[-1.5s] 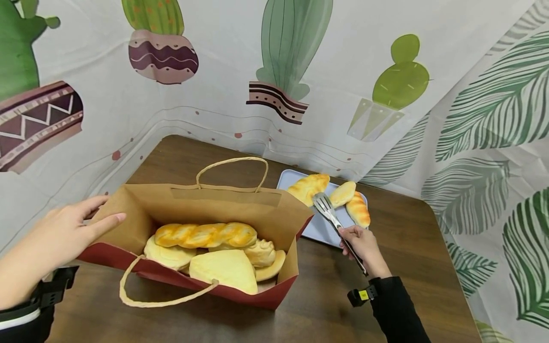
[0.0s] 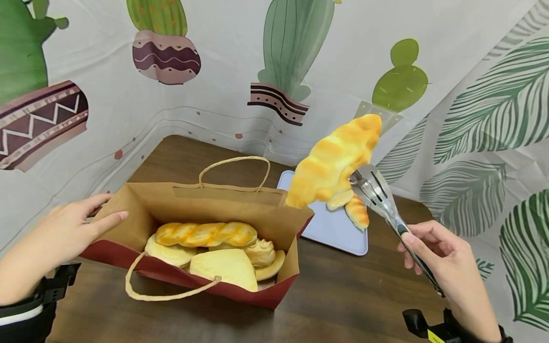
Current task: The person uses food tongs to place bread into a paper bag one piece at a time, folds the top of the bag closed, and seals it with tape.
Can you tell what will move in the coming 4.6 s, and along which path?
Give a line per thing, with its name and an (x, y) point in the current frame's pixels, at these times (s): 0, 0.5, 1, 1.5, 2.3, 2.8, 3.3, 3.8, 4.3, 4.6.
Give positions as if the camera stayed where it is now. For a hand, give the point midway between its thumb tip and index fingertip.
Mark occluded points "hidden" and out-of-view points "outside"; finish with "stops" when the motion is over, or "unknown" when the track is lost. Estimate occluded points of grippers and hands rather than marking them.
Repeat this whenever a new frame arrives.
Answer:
metal food tongs: (391, 217) (334, 230) (274, 225) (225, 249) (255, 230) (293, 223) (333, 211) (363, 219) (375, 232) (377, 239)
large ridged golden pastry: (335, 162) (258, 210) (242, 238) (211, 244) (223, 247) stops
right hand: (397, 237) (358, 246) (294, 226) (250, 232) (279, 231) (318, 229) (359, 228) (382, 238) (378, 240) (375, 241)

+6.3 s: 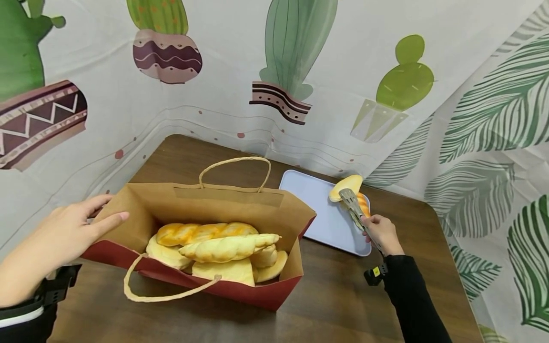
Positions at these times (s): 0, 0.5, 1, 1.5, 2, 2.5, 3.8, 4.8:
metal food tongs: (359, 217) (368, 209) (372, 203) (369, 205) (354, 216) (281, 227) (224, 219) (334, 220)
pale oval flat bread: (346, 188) (350, 173) (346, 160) (334, 158) (301, 173) (209, 214) (181, 229) (182, 226)
right hand: (358, 220) (368, 215) (374, 213) (376, 219) (368, 232) (300, 234) (244, 222) (352, 234)

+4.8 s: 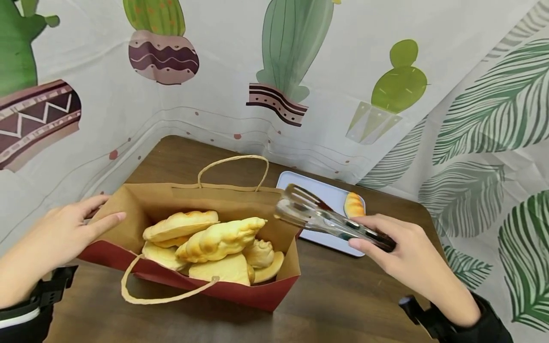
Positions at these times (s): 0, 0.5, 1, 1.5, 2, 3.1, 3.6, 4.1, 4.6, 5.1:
metal food tongs: (330, 220) (375, 246) (380, 267) (373, 257) (371, 247) (381, 239) (380, 230) (376, 229) (349, 231) (319, 226)
orange striped bread roll: (354, 206) (354, 206) (354, 206) (354, 206) (355, 207) (354, 194) (334, 183) (311, 187) (262, 220) (260, 239)
right hand: (347, 234) (378, 255) (379, 269) (370, 256) (368, 247) (379, 242) (384, 241) (391, 244) (372, 240) (341, 225)

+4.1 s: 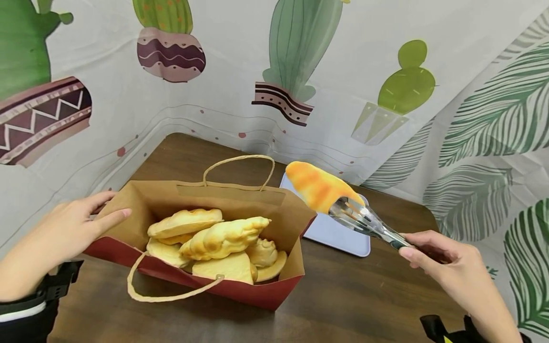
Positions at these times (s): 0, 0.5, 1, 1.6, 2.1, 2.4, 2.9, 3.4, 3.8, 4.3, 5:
metal food tongs: (382, 231) (354, 233) (324, 227) (283, 241) (273, 251) (278, 249) (295, 231) (348, 215) (382, 202) (405, 211) (400, 234)
orange striped bread roll: (322, 189) (277, 221) (271, 238) (271, 255) (268, 261) (269, 260) (269, 263) (269, 277) stops
right hand: (397, 246) (378, 242) (347, 226) (296, 213) (273, 217) (285, 216) (318, 221) (362, 216) (390, 214) (410, 223) (399, 240)

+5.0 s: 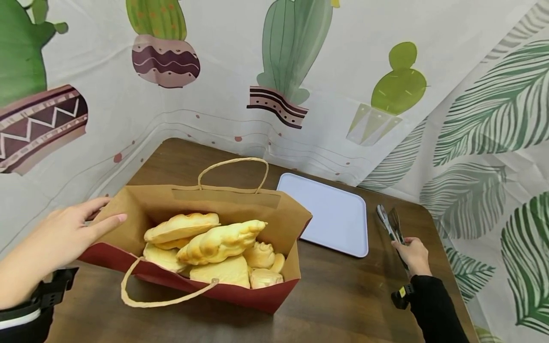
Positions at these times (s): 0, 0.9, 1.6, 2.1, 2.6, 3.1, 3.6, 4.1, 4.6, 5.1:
red paper bag: (198, 246) hidden (199, 245) (200, 244) (199, 241) (199, 239) (189, 223) (186, 202) (194, 181) (205, 165)
metal food tongs: (395, 233) (389, 238) stops
large ridged golden pastry: (220, 242) (220, 242) (220, 242) (220, 242) (217, 237) (216, 235) (207, 218) (204, 195) (211, 171) (221, 151)
pale oval flat bread: (181, 229) (181, 229) (181, 229) (181, 229) (179, 224) (178, 223) (169, 208) (165, 189) (177, 165) (190, 147)
orange striped bread roll: (265, 278) (265, 278) (265, 278) (265, 278) (267, 282) (266, 278) (253, 253) hidden hidden hidden
right hand: (396, 240) (387, 245) (366, 217) (324, 237) (281, 283) (265, 284) (259, 261) (251, 241) (252, 218) (257, 201)

